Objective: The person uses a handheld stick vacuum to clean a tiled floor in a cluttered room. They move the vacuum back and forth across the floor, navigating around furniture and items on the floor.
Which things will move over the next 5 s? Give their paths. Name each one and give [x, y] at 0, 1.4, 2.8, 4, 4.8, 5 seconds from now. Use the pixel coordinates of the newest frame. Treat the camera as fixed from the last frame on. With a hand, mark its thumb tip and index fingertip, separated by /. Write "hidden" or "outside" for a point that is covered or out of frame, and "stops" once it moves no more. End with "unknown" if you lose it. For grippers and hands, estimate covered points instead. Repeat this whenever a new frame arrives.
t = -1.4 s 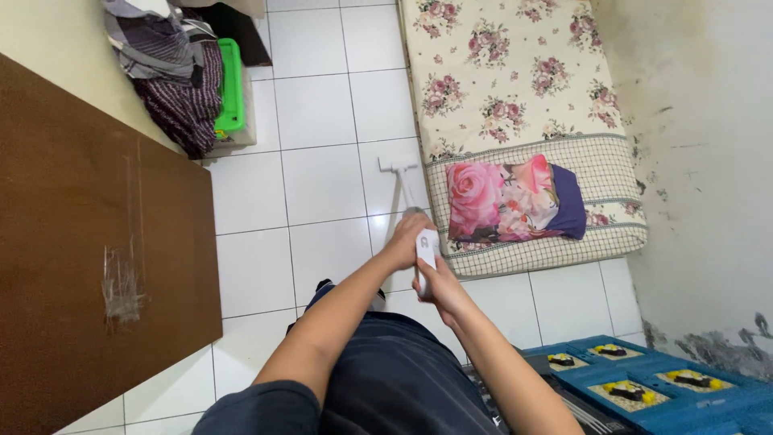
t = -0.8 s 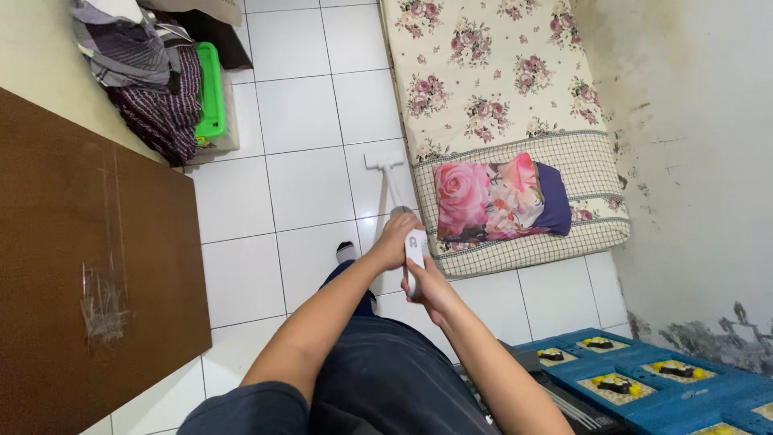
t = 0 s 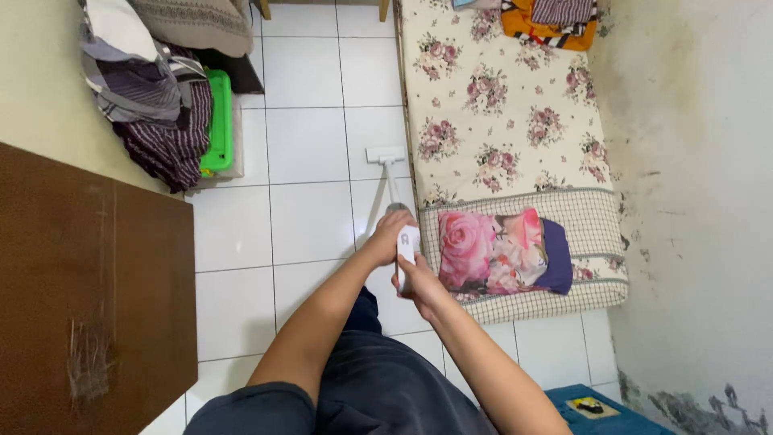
white stick vacuum: [397, 209] [419, 122] outside outside outside outside
left hand: [408, 241]/[418, 226] [431, 159]/[433, 139] [412, 30]/[414, 10] outside outside outside
right hand: [400, 255]/[402, 255] [420, 153]/[423, 159] [398, 8]/[401, 25] outside outside outside

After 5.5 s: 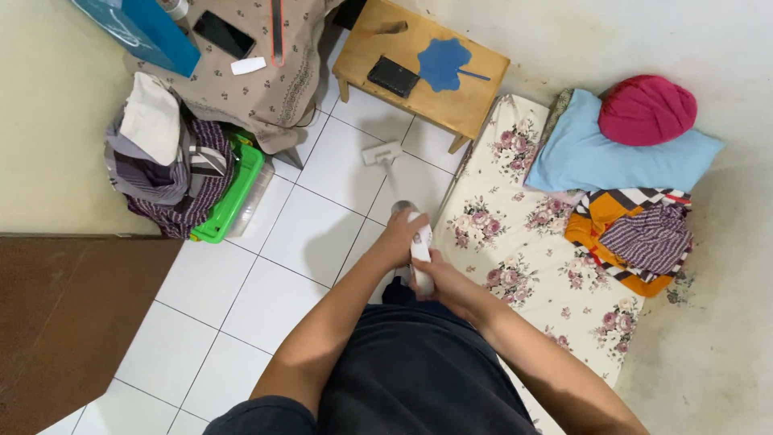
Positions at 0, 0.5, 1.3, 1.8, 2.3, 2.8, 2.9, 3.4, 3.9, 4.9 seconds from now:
white stick vacuum: [403, 208] [380, 207] [381, 210] [378, 200] [383, 220] [378, 234] [377, 230] [366, 240] [354, 222] [364, 260]
left hand: [423, 237]/[428, 223] [390, 235]/[396, 225] [399, 240]/[403, 226] [391, 231]/[397, 217] [405, 238]/[406, 227] [399, 265]/[406, 243] [398, 263]/[404, 239] [393, 270]/[395, 246] [380, 245]/[384, 226] [394, 284]/[398, 260]
right hand: [412, 257]/[416, 253] [379, 252]/[386, 248] [388, 260]/[393, 256] [390, 246]/[396, 245] [396, 270]/[403, 263] [388, 283]/[393, 278] [388, 281]/[394, 274] [381, 289]/[386, 281] [372, 268]/[380, 261] [380, 311]/[388, 297]

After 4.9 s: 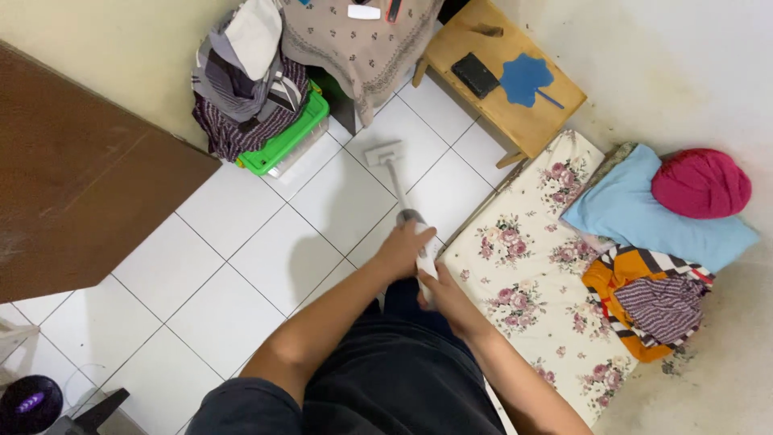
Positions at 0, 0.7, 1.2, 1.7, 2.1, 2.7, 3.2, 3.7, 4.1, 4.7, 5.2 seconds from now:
white stick vacuum: [409, 219] [396, 227] [401, 214] [401, 197] [387, 205] [357, 223] [324, 214] [318, 210] [309, 226] [325, 211] [333, 210]
left hand: [428, 253]/[439, 232] [407, 264]/[416, 249] [410, 248]/[420, 235] [416, 229]/[422, 220] [397, 244]/[402, 225] [372, 267]/[378, 240] [329, 254]/[341, 232] [322, 226]/[330, 212] [307, 275]/[322, 246] [323, 253]/[338, 231] [329, 253]/[345, 232]
right hand: [417, 266]/[423, 260] [398, 277]/[403, 274] [404, 261]/[408, 258] [406, 239]/[403, 241] [384, 249]/[387, 249] [344, 266]/[353, 265] [301, 256]/[315, 256] [295, 253]/[308, 255] [276, 264]/[288, 267] [294, 248]/[307, 250] [302, 247]/[312, 247]

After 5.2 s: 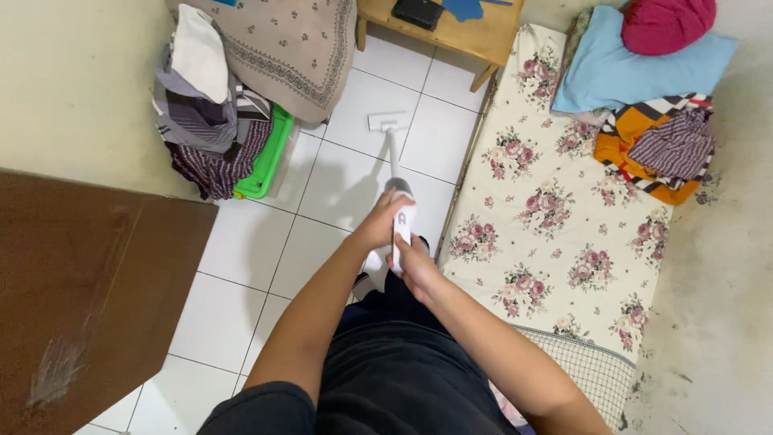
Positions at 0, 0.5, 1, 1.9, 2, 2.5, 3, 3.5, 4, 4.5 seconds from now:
white stick vacuum: [397, 188] [403, 217] [406, 196] [419, 195] [421, 201] [426, 175] [447, 165] [454, 176] [461, 154] [473, 167]
left hand: [406, 232]/[412, 206] [419, 273]/[419, 237] [422, 224]/[421, 203] [426, 245]/[437, 215] [427, 252]/[439, 222] [424, 211]/[435, 194] [448, 203]/[458, 185] [449, 224]/[458, 202] [475, 166]/[460, 156] [475, 200]/[478, 188]
right hand: [395, 231]/[398, 230] [398, 268]/[403, 267] [402, 238]/[401, 238] [416, 239]/[416, 238] [419, 248]/[418, 248] [419, 211]/[419, 213] [434, 200]/[432, 204] [448, 210]/[444, 214] [454, 188]/[447, 192] [454, 202]/[453, 205]

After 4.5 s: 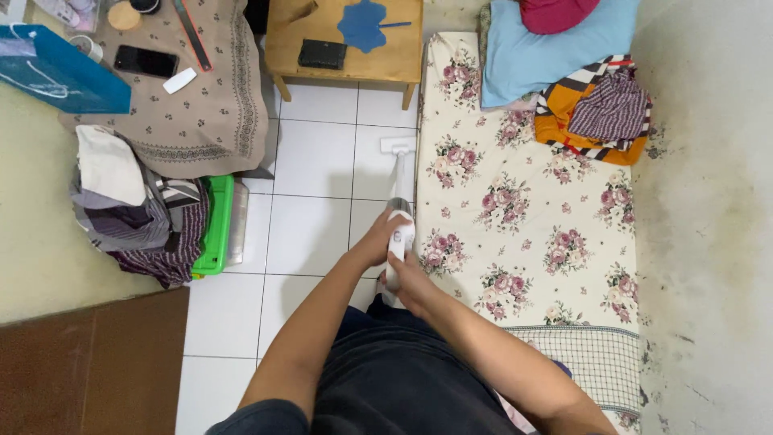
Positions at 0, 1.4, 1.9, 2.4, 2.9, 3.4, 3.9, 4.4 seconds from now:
white stick vacuum: [399, 207] [372, 266] [360, 310] [360, 303] [366, 303] [368, 337] [377, 361] [381, 380]
left hand: [409, 239]/[410, 225] [383, 309]/[387, 276] [369, 365]/[375, 327] [375, 320]/[379, 307] [375, 340]/[385, 314] [375, 378]/[386, 355] [395, 401]/[400, 374] [393, 410]/[398, 389]
right hand: [390, 246]/[392, 247] [361, 313]/[369, 309] [346, 368]/[357, 359] [347, 355]/[355, 347] [354, 357]/[361, 349] [357, 394]/[369, 381] [376, 421]/[382, 406] [380, 431]/[381, 421]

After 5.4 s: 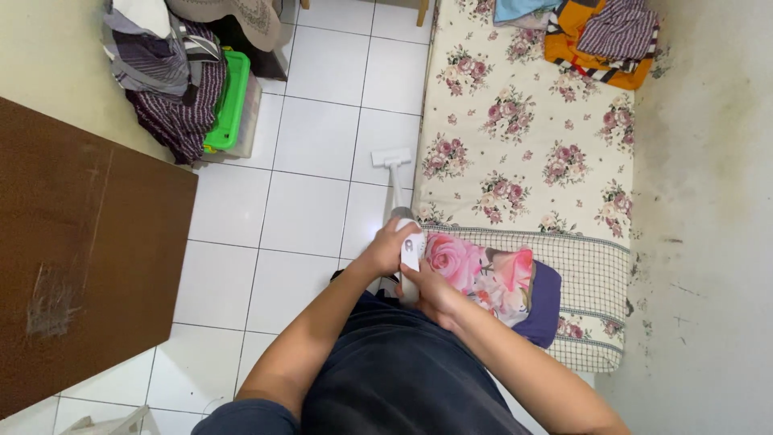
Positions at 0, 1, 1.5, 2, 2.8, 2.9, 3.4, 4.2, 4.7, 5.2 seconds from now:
white stick vacuum: [402, 216] [395, 206] [387, 191] [373, 154] [352, 144] [349, 151] [327, 135] [319, 132] [330, 128] [365, 129]
left hand: [410, 254]/[421, 230] [420, 245]/[413, 216] [405, 230]/[410, 203] [398, 188]/[404, 170] [385, 186]/[390, 161] [381, 194]/[388, 166] [367, 179]/[362, 155] [365, 172]/[358, 148] [374, 161]/[367, 141] [415, 161]/[403, 144]
right hand: [400, 261]/[403, 258] [395, 249]/[401, 249] [385, 230]/[394, 228] [379, 190]/[385, 191] [357, 180]/[368, 178] [355, 188]/[367, 187] [326, 171]/[340, 170] [324, 162]/[337, 162] [347, 157]/[356, 157] [389, 155]/[396, 155]

